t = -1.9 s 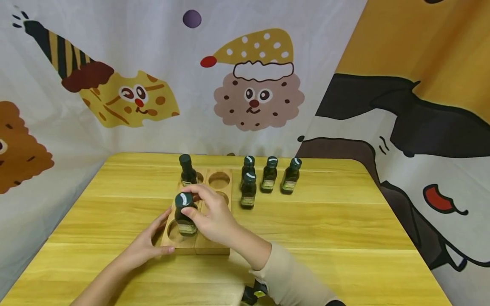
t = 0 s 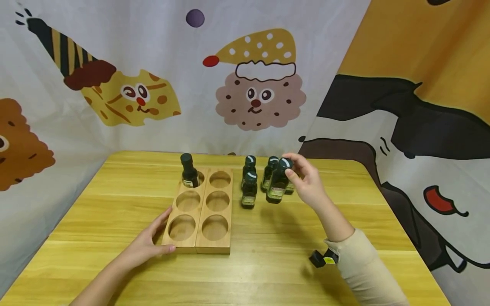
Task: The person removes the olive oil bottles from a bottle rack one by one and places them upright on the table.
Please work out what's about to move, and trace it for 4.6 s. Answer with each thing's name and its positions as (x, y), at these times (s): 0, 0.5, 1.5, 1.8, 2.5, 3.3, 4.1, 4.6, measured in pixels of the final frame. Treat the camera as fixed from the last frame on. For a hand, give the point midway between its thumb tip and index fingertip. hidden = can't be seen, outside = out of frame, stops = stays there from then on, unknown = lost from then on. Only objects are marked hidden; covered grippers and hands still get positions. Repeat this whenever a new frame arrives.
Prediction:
dark olive oil bottle with white-striped green cap: (278, 182) (276, 186) (272, 191) stops
right hand: (285, 164) (281, 170) (277, 177) (278, 177) (280, 170) (222, 173) (188, 158) (185, 155)

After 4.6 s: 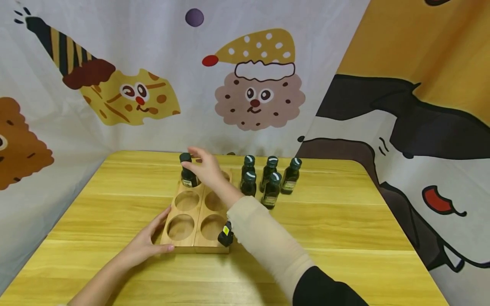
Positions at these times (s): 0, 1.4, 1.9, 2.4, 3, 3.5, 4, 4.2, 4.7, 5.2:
dark olive oil bottle with plain green cap: (188, 172) (189, 170) (189, 167) (189, 166) (196, 169) (228, 169) (266, 171) (282, 172) (301, 174) (298, 183)
right hand: (184, 155) (186, 155) (185, 148) (184, 145) (193, 148) (231, 147) (277, 148) (294, 150) (313, 154) (309, 167)

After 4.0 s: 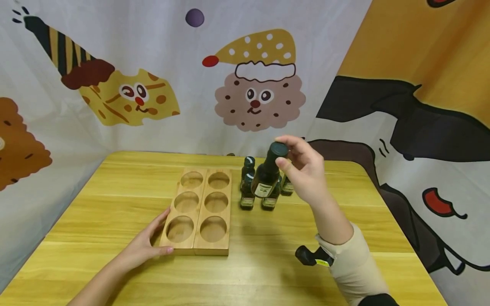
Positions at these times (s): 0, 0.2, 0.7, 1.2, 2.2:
dark olive oil bottle with plain green cap: (267, 173) (283, 173) (301, 176) (298, 185) (294, 195)
right hand: (278, 150) (295, 151) (314, 155) (310, 169) (302, 182)

